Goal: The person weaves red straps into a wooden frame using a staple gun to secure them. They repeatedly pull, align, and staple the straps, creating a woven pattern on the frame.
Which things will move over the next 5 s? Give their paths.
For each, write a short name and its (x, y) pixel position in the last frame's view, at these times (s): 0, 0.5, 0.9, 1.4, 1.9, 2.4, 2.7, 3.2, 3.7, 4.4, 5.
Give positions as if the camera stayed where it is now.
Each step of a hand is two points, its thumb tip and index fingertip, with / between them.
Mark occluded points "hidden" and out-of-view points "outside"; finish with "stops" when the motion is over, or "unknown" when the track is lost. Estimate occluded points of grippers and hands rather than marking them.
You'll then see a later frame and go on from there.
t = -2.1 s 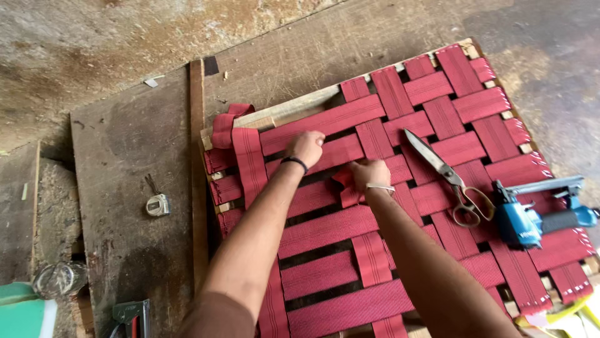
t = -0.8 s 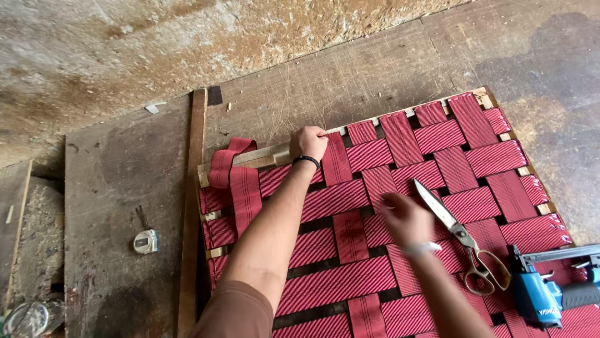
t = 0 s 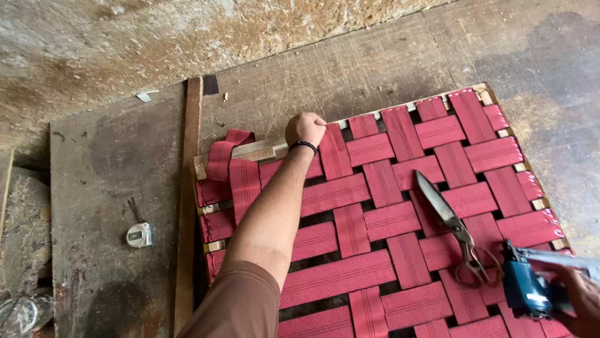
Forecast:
blue pneumatic staple gun: (536, 284) (389, 159) (350, 132) (345, 132) (337, 138) (420, 148) stops
red webbing strap: (352, 230) (350, 228) (346, 229) (352, 230) (352, 230) (352, 230) (352, 230) (352, 230) (352, 230) (394, 300) (396, 300)
long red webbing strap: (245, 188) (245, 188) (245, 188) (245, 188) (245, 188) (262, 223) (303, 264) outside outside outside outside
left hand: (320, 125)/(324, 124) (317, 126)/(317, 126) (314, 129)/(315, 130) (302, 133)/(310, 125) (294, 135)/(297, 114) (269, 214)/(234, 196) (309, 273)/(311, 256) outside outside outside outside
right hand: (547, 302)/(551, 262) (383, 167)/(388, 168) (340, 139)/(344, 144) (332, 141)/(338, 148) (323, 150)/(332, 155) (375, 191)/(385, 173) (310, 267)/(304, 258) (395, 324)/(387, 300) outside outside outside

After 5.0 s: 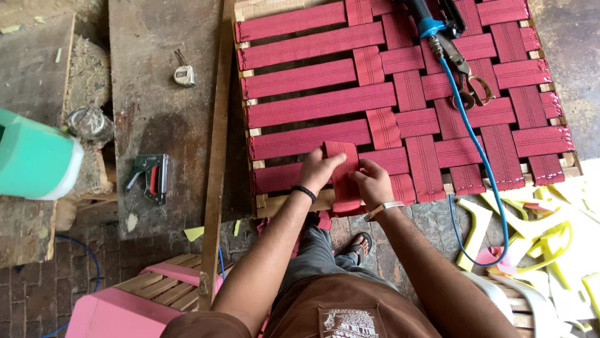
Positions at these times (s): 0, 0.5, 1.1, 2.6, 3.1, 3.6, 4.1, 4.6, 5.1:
long red webbing strap: (343, 175) (347, 174) (358, 186) (325, 89) (330, 118) (328, 113) (326, 96) stops
left hand: (345, 155)/(343, 152) (326, 122)/(336, 119) (339, 134)/(350, 136) (319, 8)/(319, 7) (313, 14)/(319, 17) (316, 14)/(318, 17) outside outside outside
right hand: (351, 171)/(349, 164) (354, 153)/(357, 163) (361, 154)/(365, 161) (321, 5)/(324, 14) (327, 30)/(331, 31) (328, 26)/(329, 28) (331, 8)/(338, 9) outside (392, 4)/outside

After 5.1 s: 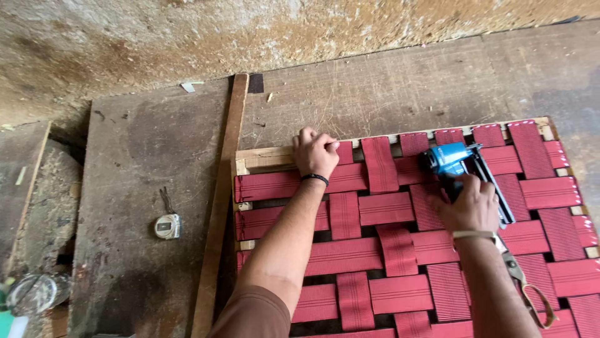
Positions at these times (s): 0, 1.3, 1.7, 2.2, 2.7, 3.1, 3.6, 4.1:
blue pneumatic staple gun: (461, 174) (366, 144) (358, 150) (347, 145) (466, 227) (499, 303) outside outside
left hand: (333, 144)/(331, 146) (331, 145)/(332, 137) (331, 154)/(303, 136) (328, 159)/(301, 142) (330, 163)/(300, 138) (355, 240)/(332, 209) outside outside
right hand: (431, 197)/(461, 176) (354, 157)/(357, 164) (346, 161)/(352, 168) (337, 161)/(341, 167) (447, 240)/(452, 233) (475, 313)/(488, 301) outside outside

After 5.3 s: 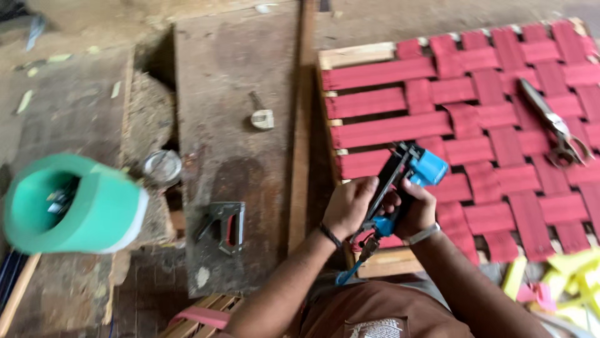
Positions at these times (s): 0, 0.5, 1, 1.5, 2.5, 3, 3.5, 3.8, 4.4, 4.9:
blue pneumatic staple gun: (405, 186) (580, 188) outside outside stops
red webbing strap: (472, 150) (472, 150) (472, 150) (499, 194) (493, 199) (468, 182) (531, 229) (533, 231) (430, 151) (439, 163)
long red webbing strap: (419, 97) (419, 97) (449, 241) (476, 258) stops
left hand: (372, 180)/(386, 192) (484, 172)/(506, 200) (473, 260)/(472, 271) (459, 277)/(450, 265) (463, 245)/(473, 259) (457, 237)/(456, 252) (500, 315)/(512, 328) (501, 332)/outside (423, 247)/(422, 250) (432, 240)/(429, 240)
right hand: (410, 180)/(395, 182) (553, 195)/(544, 195) (560, 216)/(557, 192) (482, 259)/(474, 260) (480, 333)/(477, 315) (491, 261)/(501, 209) (508, 245)/(501, 209) (511, 249)/(504, 207) (495, 243)/(494, 199) (524, 218)/(542, 189)

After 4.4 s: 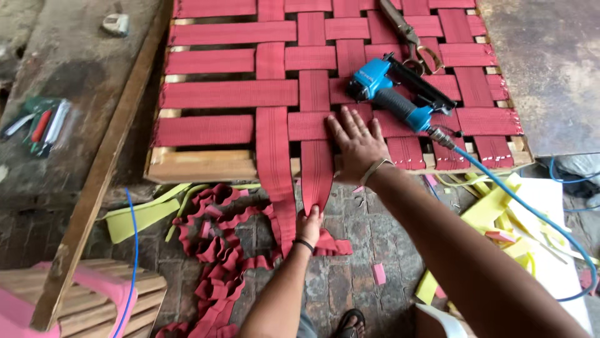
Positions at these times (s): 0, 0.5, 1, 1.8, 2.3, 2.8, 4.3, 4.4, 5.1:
blue pneumatic staple gun: (396, 94) (396, 94) (404, 187) (365, 216) (384, 162) (380, 120) stops
red webbing strap: (314, 91) (333, 114) (345, 122) (355, 121) (350, 117) (324, 107) (323, 96) stops
long red webbing strap: (273, 146) (273, 146) (273, 146) (273, 146) (273, 146) (273, 146) (283, 136) (279, 147) (277, 158)
left hand: (316, 204)/(318, 209) (330, 200)/(332, 203) (341, 199)/(341, 201) (342, 202)/(340, 202) (349, 211)/(352, 220) (282, 216)/(283, 211) (302, 152)/(308, 168) (298, 181)/(303, 196) (289, 203)/(295, 220)
right hand: (338, 163)/(333, 109) (364, 134)/(380, 100) (393, 211)/(398, 204) (354, 231)/(364, 245) (372, 183)/(386, 171) (285, 166)/(314, 157) (314, 173)/(315, 126) (316, 175)/(314, 125) (309, 183)/(305, 120)

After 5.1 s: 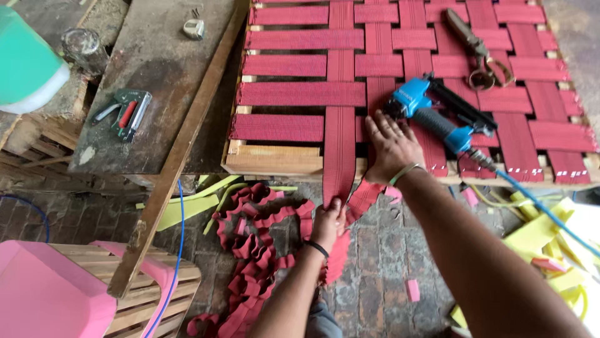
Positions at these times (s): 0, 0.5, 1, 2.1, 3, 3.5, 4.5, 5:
blue pneumatic staple gun: (436, 113) (436, 113) (436, 113) (415, 216) (374, 202) (399, 211) (499, 149) (516, 165)
long red webbing strap: (339, 150) (348, 149) (352, 156) (367, 161) (364, 158) (362, 161) (350, 157) (337, 169)
left hand: (339, 196)/(344, 213) (348, 188)/(349, 189) (352, 193)/(354, 194) (363, 203)/(357, 195) (362, 202)/(360, 198) (361, 203)/(358, 195) (346, 208)/(346, 212) (350, 232)/(339, 229)
right hand: (369, 176)/(369, 116) (397, 264)/(408, 234) (405, 278)/(423, 258) (394, 220)/(400, 229) (359, 206)/(367, 219) (378, 212)/(386, 226) (513, 168)/(502, 132) (481, 110)/(485, 99)

